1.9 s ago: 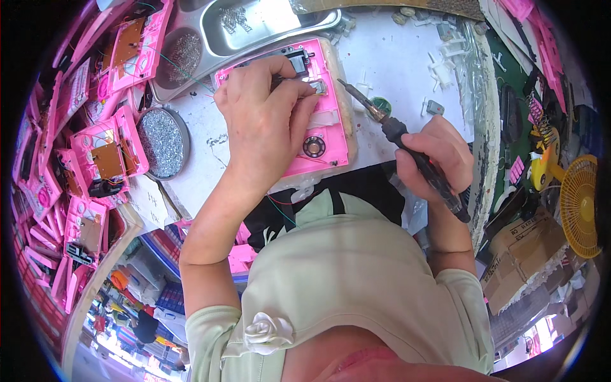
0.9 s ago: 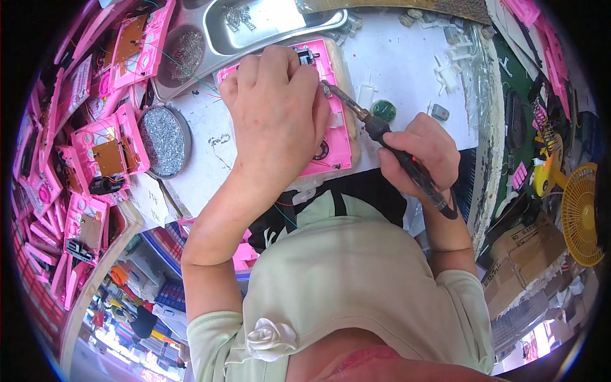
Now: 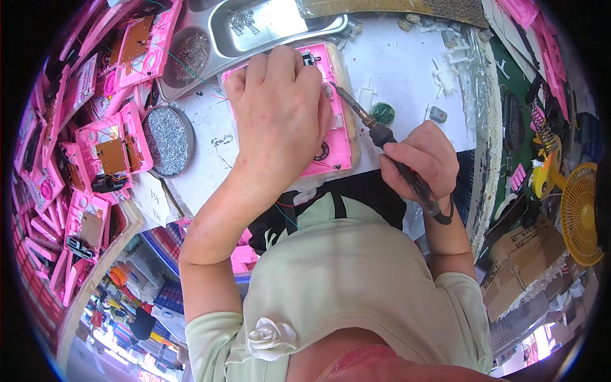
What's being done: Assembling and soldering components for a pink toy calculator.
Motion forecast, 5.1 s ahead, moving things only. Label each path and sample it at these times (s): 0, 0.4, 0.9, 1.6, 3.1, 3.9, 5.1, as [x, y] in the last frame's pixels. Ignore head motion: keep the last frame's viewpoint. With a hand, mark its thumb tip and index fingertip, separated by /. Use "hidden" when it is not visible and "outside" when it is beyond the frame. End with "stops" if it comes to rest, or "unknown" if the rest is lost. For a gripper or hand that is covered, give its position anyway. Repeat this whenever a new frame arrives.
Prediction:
black soldering iron: [393, 151] [402, 146] [403, 138] [318, 71] [367, 136] [367, 134] [365, 127]
left hand: [314, 93]/[311, 87] [316, 94]/[309, 86] [239, 121]/[227, 110] [274, 95]/[276, 89] [279, 98]/[270, 94] stops
right hand: [383, 150]/[388, 145] [391, 148]/[398, 141] [391, 139]/[401, 130] [290, 85]/[275, 44] [356, 134]/[354, 122] [354, 134]/[348, 126] [355, 125]/[351, 110]

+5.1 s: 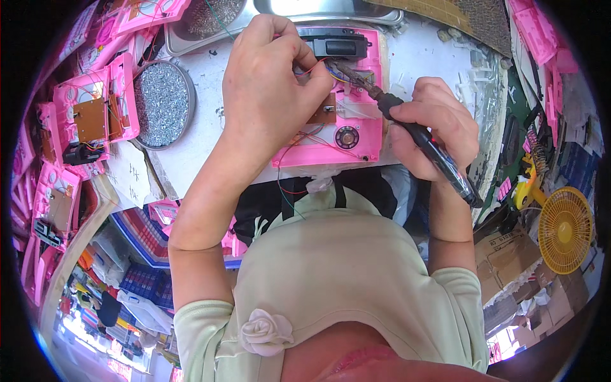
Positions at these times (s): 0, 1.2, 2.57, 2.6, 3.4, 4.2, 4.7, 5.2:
black soldering iron: [409, 124] [410, 123] [441, 142] [441, 142] [493, 163] [402, 102] [461, 177] [440, 159]
left hand: [315, 70]/[303, 68] [311, 65]/[299, 65] [312, 70]/[304, 66] [312, 71]/[303, 66] [345, 109]/[344, 100] [334, 102]/[337, 97] [322, 122]/[333, 112] [322, 124]/[337, 114]
right hand: [394, 119]/[402, 105] [389, 114]/[396, 106] [416, 131]/[428, 118] [416, 131]/[428, 119] [448, 141]/[467, 129] [369, 106]/[379, 76] [432, 166]/[430, 147] [412, 153]/[409, 134]

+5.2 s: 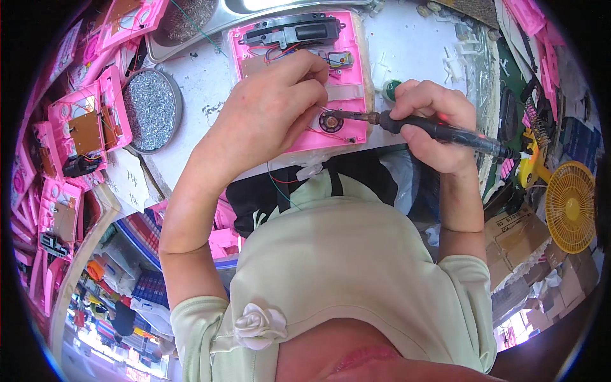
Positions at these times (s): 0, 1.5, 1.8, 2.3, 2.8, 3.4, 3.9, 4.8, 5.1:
black soldering iron: [420, 127] [430, 127] [424, 126] [497, 150] [559, 235] [549, 132] stops
small white plastic cap: [379, 76] [379, 76] [379, 76] [379, 76] [379, 76] [379, 76] [379, 76] [376, 76] [340, 59]
left hand: [305, 111]/[318, 99] [311, 113]/[318, 102] [311, 113]/[321, 99] [311, 111]/[318, 100] [306, 107]/[311, 98] [298, 108]/[312, 88] [298, 112]/[318, 96] [317, 73]/[319, 57] [316, 70]/[319, 52]
right hand: [401, 130]/[395, 111] [409, 128]/[404, 109] [403, 128]/[397, 111] [485, 147]/[485, 122] [546, 218]/[548, 218] [529, 161]/[533, 144] [526, 156]/[528, 144] [377, 73]/[386, 69] [346, 61]/[366, 57]

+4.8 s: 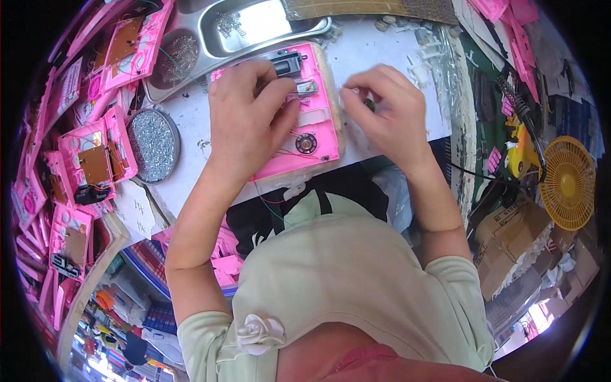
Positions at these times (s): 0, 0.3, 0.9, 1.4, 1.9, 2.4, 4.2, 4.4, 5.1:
pink calculator back cover: hidden hidden hidden hidden hidden hidden [451, 49] [204, 79] [276, 112]
small white plastic cap: [344, 97] [311, 86] [316, 87] [315, 87] [314, 87] [313, 86] [297, 97] hidden hidden
left hand: [292, 102]/[290, 88] [291, 100]/[290, 84] [297, 106]/[301, 96] [298, 105]/[297, 100] [301, 104]/[301, 95] [301, 101]/[305, 88] [282, 105]/[265, 38] [200, 88]/[190, 41] [273, 136]/[227, 84]
right hand: [344, 95]/[351, 89] [316, 88]/[334, 81] [329, 87]/[334, 85] [325, 84]/[337, 78] [325, 86]/[339, 88] [326, 85]/[335, 90] unknown

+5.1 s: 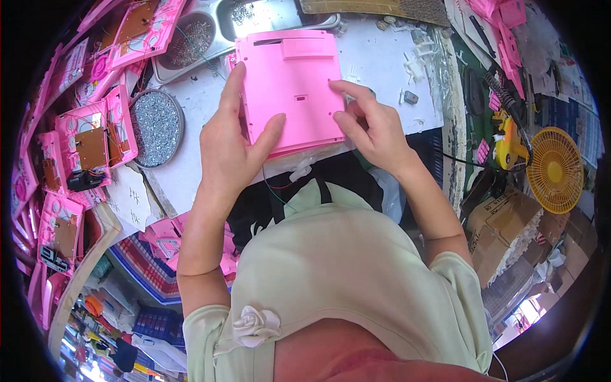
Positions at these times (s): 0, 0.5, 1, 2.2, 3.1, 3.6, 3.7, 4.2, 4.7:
left hand: [280, 119]/[239, 67] [274, 125]/[234, 83] [263, 146]/[250, 118] [164, 136]/[160, 141] [239, 96]/[253, 105] [235, 79]/[231, 85] [236, 71]/[228, 78] [242, 77]/[222, 87] [170, 139]/[163, 139]
right hand: [336, 117]/[334, 84] [332, 122]/[325, 85] [331, 121]/[315, 86] [174, 98]/[180, 88] [253, 109]/[257, 93] [318, 79]/[319, 69] [339, 73]/[340, 66] [329, 83]/[329, 77] [323, 79]/[333, 72]

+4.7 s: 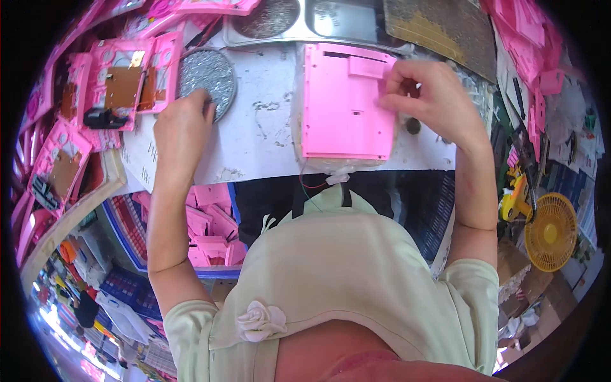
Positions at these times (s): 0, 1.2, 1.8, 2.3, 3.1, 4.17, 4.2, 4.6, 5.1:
gray electric screwdriver: hidden hidden hidden outside [474, 25] [507, 89] [510, 99] [532, 194] [531, 206]
left hand: [212, 103]/[205, 101] [320, 141]/[320, 137] [288, 129]/[285, 126] [274, 129]/[274, 127] [316, 70]/[311, 66] [322, 99]/[326, 92] [328, 111]/[333, 105] [351, 126]/[364, 127] [367, 152]/[368, 145]
right hand: [390, 99]/[400, 96] [385, 135]/[386, 127] [448, 77]/[452, 62] outside [434, 16]/outside [517, 123]/[503, 30] [522, 136]/[510, 41] [509, 248]/[547, 180] [507, 238]/[525, 183]

